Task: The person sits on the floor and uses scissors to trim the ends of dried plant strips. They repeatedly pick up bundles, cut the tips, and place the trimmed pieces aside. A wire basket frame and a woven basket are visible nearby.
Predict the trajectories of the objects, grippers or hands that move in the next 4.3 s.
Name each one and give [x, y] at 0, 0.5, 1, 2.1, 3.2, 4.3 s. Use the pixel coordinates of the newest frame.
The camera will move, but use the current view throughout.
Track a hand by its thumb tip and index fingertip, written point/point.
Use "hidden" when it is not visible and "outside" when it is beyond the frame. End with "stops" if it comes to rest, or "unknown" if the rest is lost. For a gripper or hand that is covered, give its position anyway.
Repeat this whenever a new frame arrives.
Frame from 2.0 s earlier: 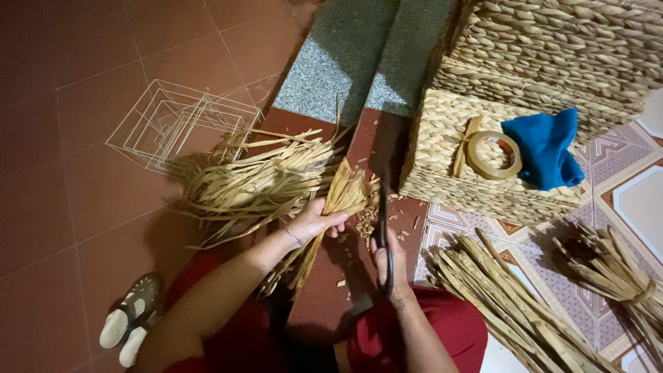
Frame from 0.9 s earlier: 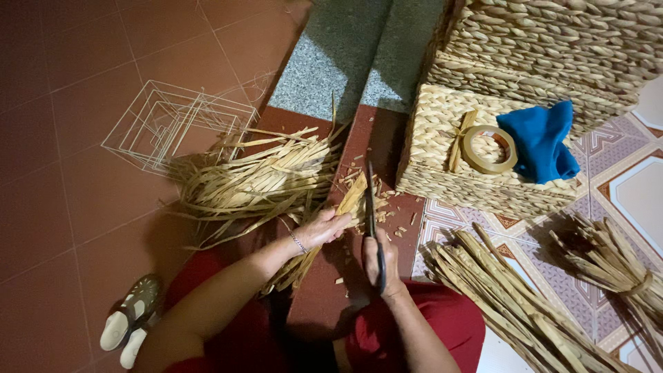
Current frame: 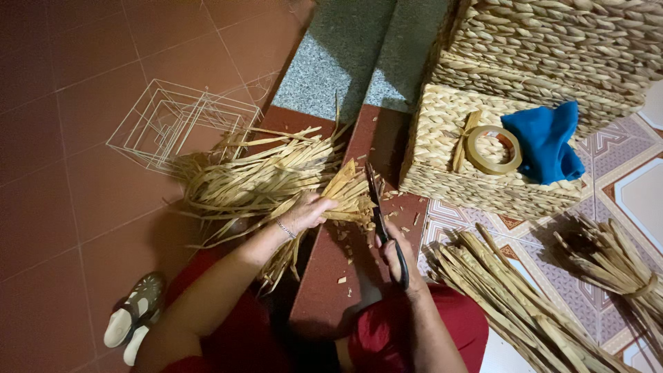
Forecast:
black scissors: [381, 226] [382, 229] [373, 232] [335, 281] [335, 281] [352, 244]
handful of dried plant strips: [316, 210] [319, 213] [304, 200] [240, 199] [329, 238] [279, 205]
left hand: [335, 203]/[323, 211] [341, 205]/[330, 214] [321, 192]/[323, 186] [228, 176]/[250, 169] [319, 266]/[320, 196] [301, 195]/[302, 194]
right hand: [388, 239]/[377, 220] [384, 240]/[375, 232] [364, 235]/[380, 225] [265, 271]/[274, 242] [344, 246]/[332, 231] [363, 264]/[372, 241]

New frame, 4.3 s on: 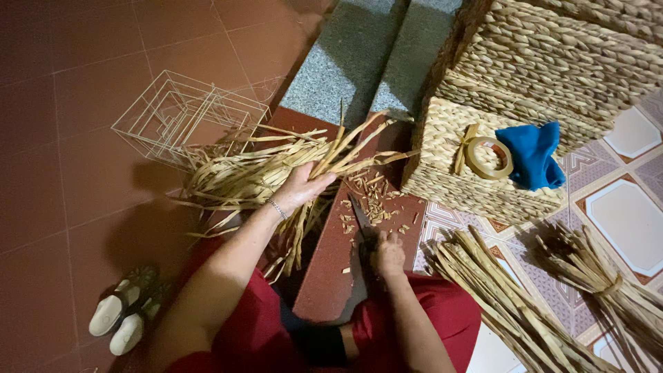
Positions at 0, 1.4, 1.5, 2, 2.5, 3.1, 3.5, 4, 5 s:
black scissors: [367, 230] [400, 202] [407, 201] [407, 198] [402, 199] [405, 200] [407, 204] [398, 204] [410, 206]
handful of dried plant strips: [313, 184] [320, 176] [321, 175] [324, 173] [321, 179] [320, 180] [323, 181] [322, 179] [321, 173]
right hand: [373, 251]/[382, 231] [401, 204]/[390, 214] [408, 202]/[397, 213] [405, 201]/[403, 190] [405, 204]/[397, 200] [417, 203]/[391, 201] [420, 200]/[396, 211] [414, 207]/[386, 208] [425, 202]/[404, 226]

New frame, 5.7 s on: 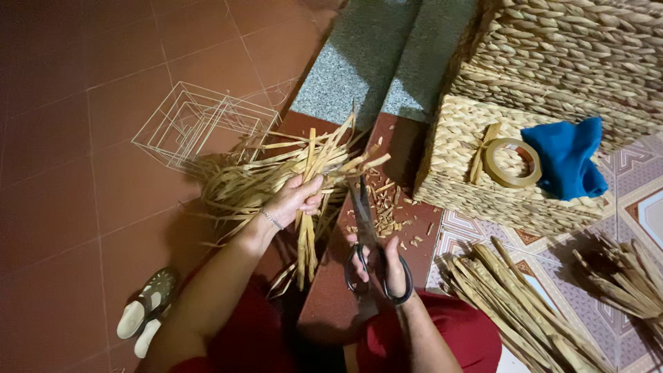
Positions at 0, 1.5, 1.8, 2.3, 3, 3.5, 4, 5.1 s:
black scissors: [370, 240] [370, 247] [377, 259] stops
handful of dried plant strips: [309, 193] [295, 184] [329, 213] [445, 268] [585, 372] hidden hidden hidden
untied stack of aligned dried strips: [520, 315] [520, 315] [520, 315] [520, 315] [520, 315] [576, 368] [572, 358] [554, 326]
left hand: [319, 178]/[324, 183] [304, 181]/[309, 181] [338, 215]/[339, 213] [392, 280]/[397, 230] [377, 255]/[379, 222] [377, 262]/[380, 235] [380, 269]/[384, 240] [287, 212]/[285, 215]
right hand: [398, 236]/[350, 237] [368, 263]/[370, 247] [327, 267]/[343, 235] [426, 267]/[427, 261] outside outside [510, 337]/[558, 293] [415, 240]/[420, 230]

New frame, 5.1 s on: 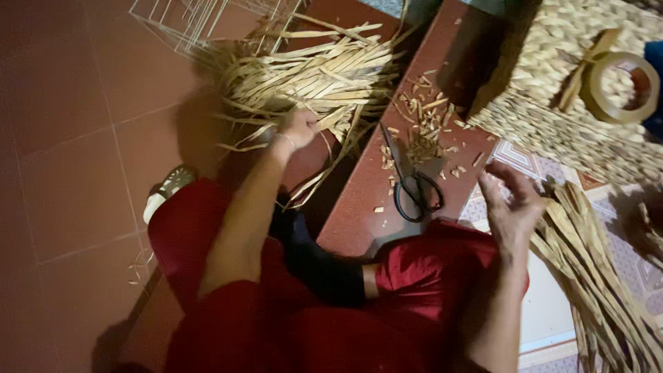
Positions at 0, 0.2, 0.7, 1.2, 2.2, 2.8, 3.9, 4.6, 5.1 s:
handful of dried plant strips: hidden hidden [341, 138] [309, 123] [379, 132] [424, 152] [427, 148] [423, 154] [418, 153]
left hand: [319, 122]/[317, 124] [334, 152]/[330, 149] [332, 154]/[333, 147] [299, 134]/[299, 95] [391, 130]/[393, 124] [426, 148]/[428, 147] [425, 149]/[421, 147] [433, 131]/[434, 134] [429, 140]/[428, 138]
right hand: [482, 176]/[492, 165] [448, 144]/[448, 139] [428, 137]/[431, 135] [418, 136]/[423, 131] [423, 159]/[421, 146] [491, 153]/[482, 146] [482, 133]/[479, 132] [466, 134]/[465, 131] [455, 136]/[454, 126]

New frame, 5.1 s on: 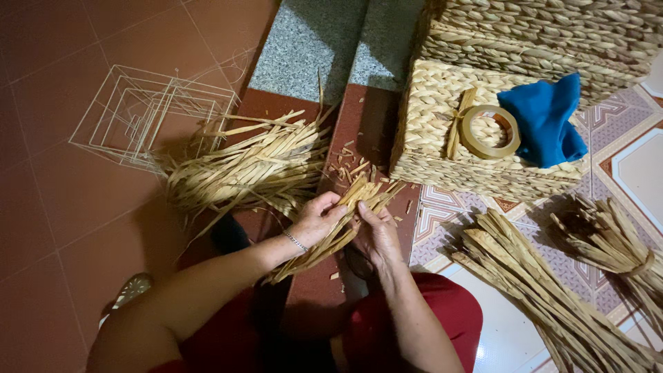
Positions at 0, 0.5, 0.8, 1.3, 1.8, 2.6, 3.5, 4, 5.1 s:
black scissors: [357, 259] [357, 259] [357, 259] [357, 259] [350, 232] [363, 220] [370, 225] stops
handful of dried plant strips: [338, 224] [341, 226] [346, 225] [321, 211] [287, 199] [288, 203] [308, 209] stops
left hand: [345, 210]/[345, 208] [351, 210]/[350, 203] [361, 224]/[350, 202] [340, 202]/[342, 195] [303, 193]/[305, 178] [304, 190]/[307, 195] [326, 199]/[326, 203] [326, 192]/[320, 176] [332, 201]/[326, 203]
right hand: [362, 204]/[360, 195] [363, 207]/[357, 197] [372, 206]/[368, 195] [350, 224]/[353, 216] [360, 258]/[365, 236] [359, 235]/[351, 224] [371, 233]/[355, 223] [377, 245]/[354, 222] [370, 235]/[356, 228]

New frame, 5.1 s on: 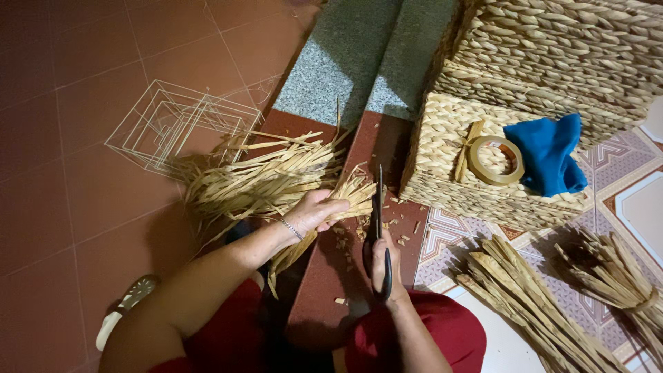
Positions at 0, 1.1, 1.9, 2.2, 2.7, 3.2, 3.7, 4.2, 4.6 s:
handful of dried plant strips: [326, 212] [326, 215] [303, 198] [312, 205] [319, 209] [320, 209] [326, 214] [328, 216] [324, 212]
left hand: [348, 205]/[342, 208] [353, 210]/[351, 211] [321, 191]/[317, 192] [332, 196]/[327, 199] [338, 198]/[336, 204] [341, 200]/[338, 204] [346, 207]/[339, 209] [348, 211]/[348, 212] [345, 204]/[344, 200]
right hand: [381, 239]/[367, 235] [390, 237]/[368, 231] [389, 245]/[362, 229] [380, 246]/[360, 231] [381, 245]/[364, 232] [382, 246]/[362, 236] [386, 250]/[364, 229] [396, 245]/[372, 235] [391, 248]/[376, 232]

